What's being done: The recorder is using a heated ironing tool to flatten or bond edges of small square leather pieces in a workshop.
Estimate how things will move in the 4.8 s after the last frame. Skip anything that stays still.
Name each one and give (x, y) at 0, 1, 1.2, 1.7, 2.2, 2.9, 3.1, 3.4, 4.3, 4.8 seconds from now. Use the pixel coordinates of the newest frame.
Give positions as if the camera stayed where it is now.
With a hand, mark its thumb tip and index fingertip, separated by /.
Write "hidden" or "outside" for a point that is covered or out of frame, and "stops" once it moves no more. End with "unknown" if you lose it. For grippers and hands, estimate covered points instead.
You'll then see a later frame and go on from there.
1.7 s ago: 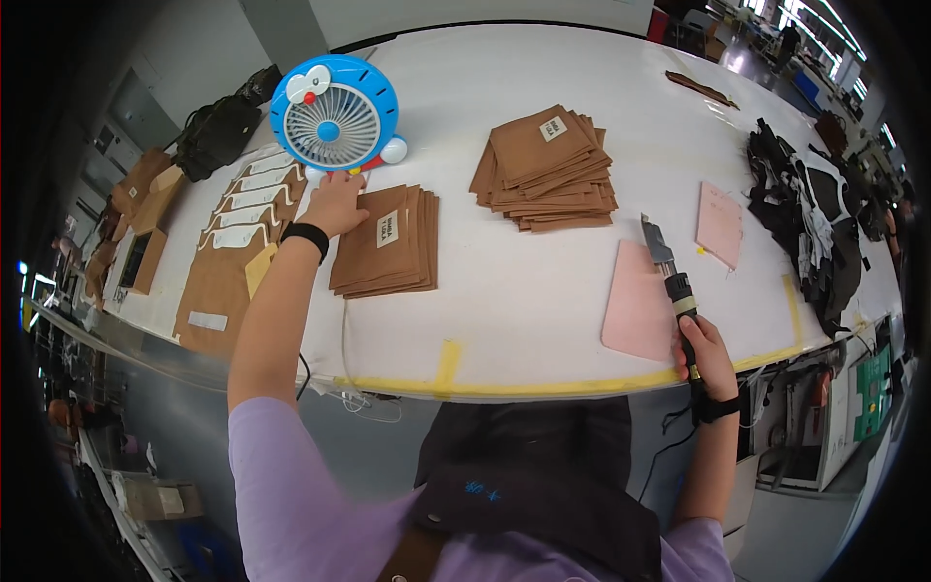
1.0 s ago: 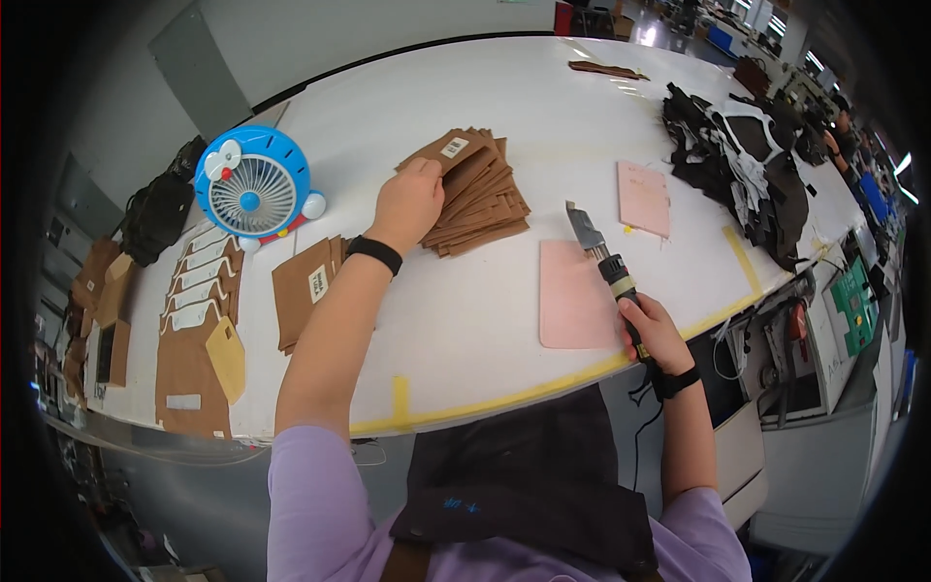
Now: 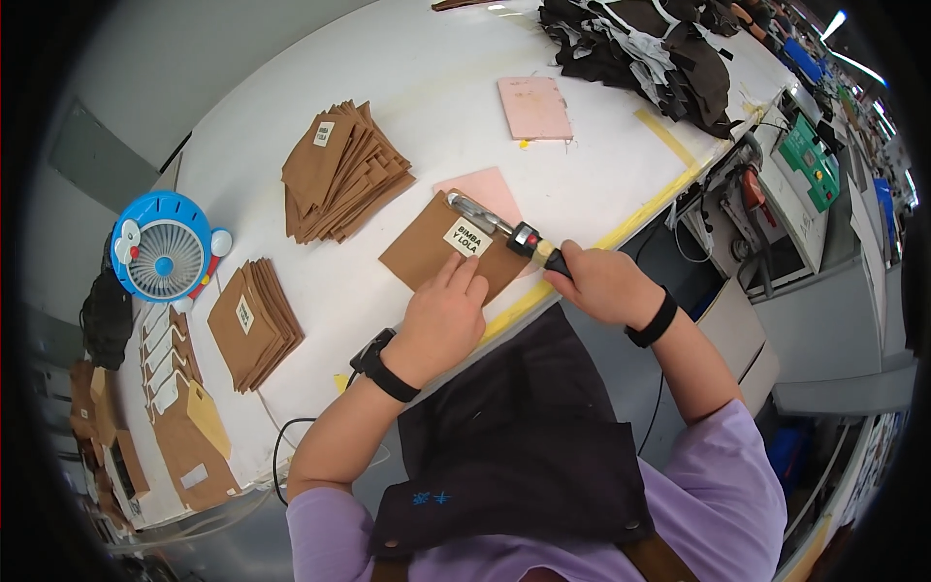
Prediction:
handheld heated ironing tool with black handle: (522, 239) (479, 209) (511, 240) (534, 238) (532, 230) (580, 274) (543, 236) (529, 225) (578, 270) (526, 228)
left hand: (474, 307)/(475, 288) (465, 309)/(474, 276) (463, 312)/(471, 279) (480, 310)/(488, 277) (482, 308)/(488, 279) (481, 308)/(488, 278) (481, 311)/(488, 281) (483, 307)/(488, 277) (496, 323)/(488, 293) (502, 326)/(491, 293)
right hand: (553, 278)/(576, 266) (507, 252)/(529, 245) (537, 278)/(560, 265) (560, 275)/(586, 261) (558, 267)/(585, 252) (603, 302)/(629, 286) (568, 271)/(596, 258) (556, 262)/(583, 247) (599, 308)/(624, 289) (553, 261)/(581, 255)

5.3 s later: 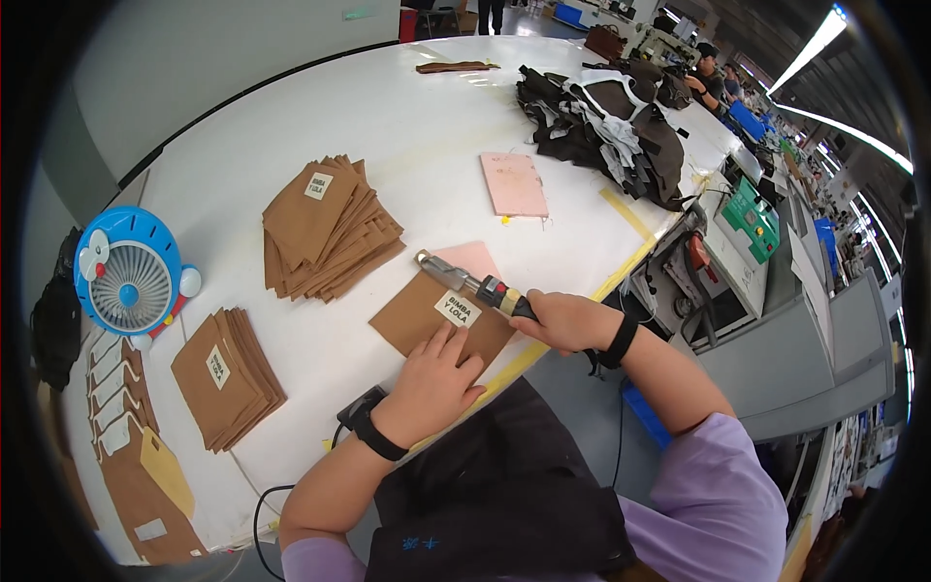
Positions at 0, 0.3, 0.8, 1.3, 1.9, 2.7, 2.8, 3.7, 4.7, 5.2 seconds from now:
handheld heated ironing tool with black handle: (492, 291) (566, 346) (465, 294) (459, 278) (534, 327) (554, 328) (553, 317) (501, 281) stops
brown square piece with white label: (441, 320) (441, 320) (441, 320) (441, 320) (441, 320) (452, 324) (458, 321) (207, 389) (209, 388) (227, 385)
left hand: (481, 391)/(472, 363) (478, 383)/(470, 354) (451, 392)/(451, 359) (454, 378)/(450, 346) (462, 374)/(468, 355) (421, 308)/(405, 282) (425, 310)/(410, 286) (193, 354)/(184, 344) (230, 393)/(234, 388) (262, 325)/(266, 316)
right hand: (517, 324)/(542, 319) (586, 379)/(608, 363) (498, 327)/(526, 341) (482, 314)/(505, 330) (557, 358)/(580, 350) (577, 355)/(592, 355) (571, 346)/(587, 347) (520, 309)/(532, 312) stops

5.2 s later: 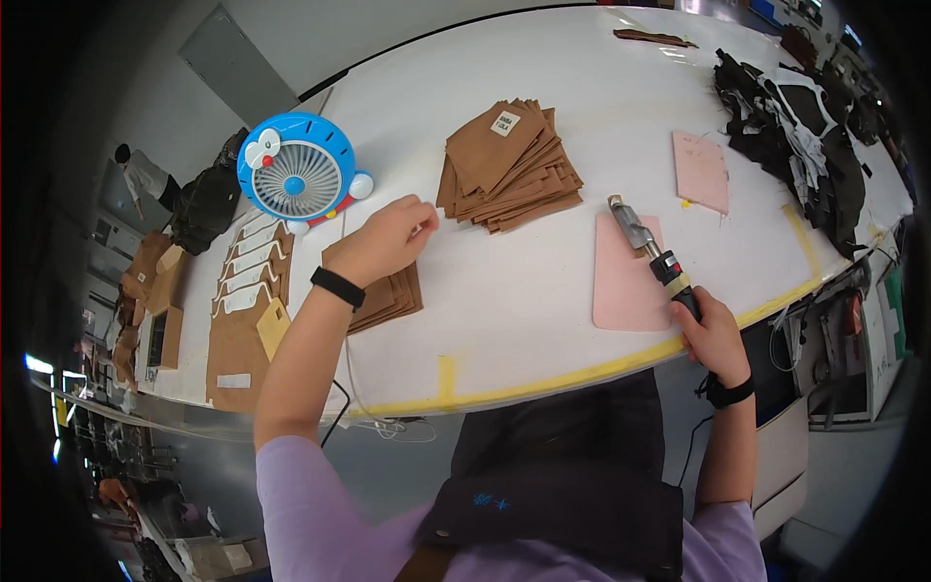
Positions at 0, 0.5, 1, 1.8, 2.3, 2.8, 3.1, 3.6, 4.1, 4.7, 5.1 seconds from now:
handheld heated ironing tool with black handle: (665, 268) (663, 265) (676, 256) (678, 303) (656, 285) (658, 286) (665, 299) (686, 340) (657, 287) (678, 317) (654, 280)
brown square piece with white label: (490, 143) (488, 136) (594, 267) (591, 283) stops
left hand: (422, 239)/(428, 233) (498, 164)/(491, 163) (601, 297)/(599, 289) outside (648, 440)/(666, 403) (607, 392)/(612, 343) (607, 395)/(615, 347) stops
right hand: (674, 305)/(685, 314) (672, 305)/(683, 318) (679, 299)/(685, 313) (688, 343)/(708, 337) (672, 327)/(693, 322) (674, 330)/(697, 324) (678, 343)/(702, 334) (704, 403)/(715, 357) (682, 340)/(685, 290) (702, 364)/(704, 319) (682, 327)/(683, 285)

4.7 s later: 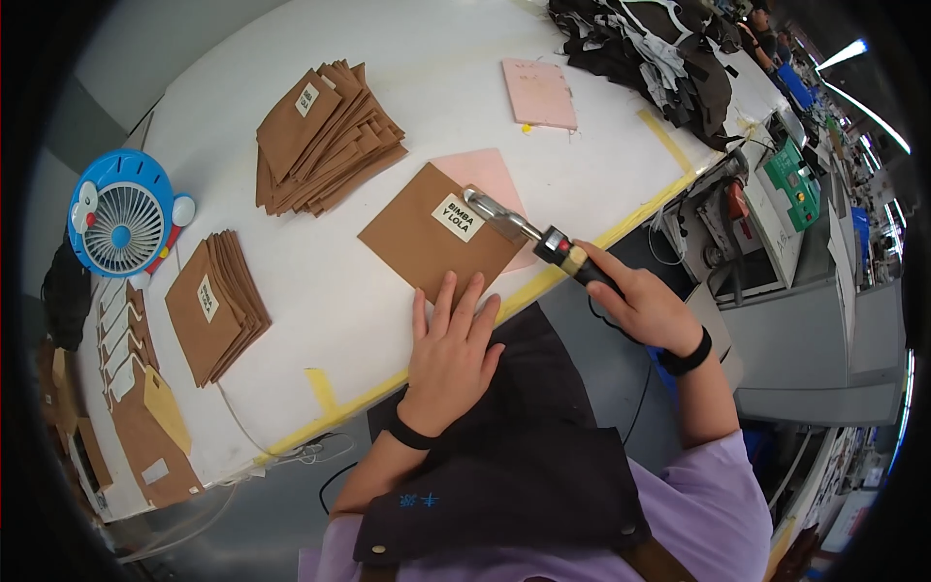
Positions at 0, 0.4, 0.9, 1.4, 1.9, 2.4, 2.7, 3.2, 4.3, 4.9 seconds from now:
handheld heated ironing tool with black handle: (553, 246) (516, 214) (567, 262) (549, 240) (509, 201) (584, 277) (569, 257) (513, 201) stops
brown square piece with white label: (441, 234) (441, 234) (441, 234) (441, 234) (441, 234) (441, 234) (441, 234) (452, 241) (225, 333) (204, 312)
right hand: (595, 288)/(583, 241) (560, 256)/(549, 212) (603, 299)/(591, 253) (589, 281)/(579, 236) (551, 237)/(541, 199) (619, 313)/(607, 269) (607, 297)/(596, 253) (556, 237)/(546, 206) (549, 231)/(563, 231) (546, 235)/(560, 229)

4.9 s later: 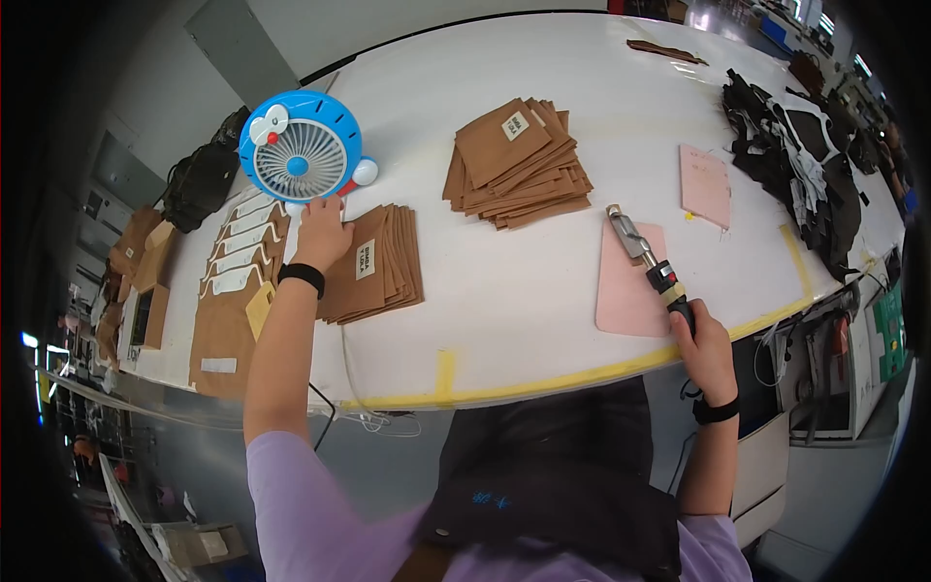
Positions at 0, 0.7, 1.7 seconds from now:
brown square piece with white label: (500, 140) (510, 135) (600, 275)
left hand: (352, 219)/(350, 211) (515, 168)/(511, 165) (610, 326)/(615, 317)
right hand: (675, 315)/(687, 314) (671, 316)/(682, 318) (664, 335)/(681, 335)

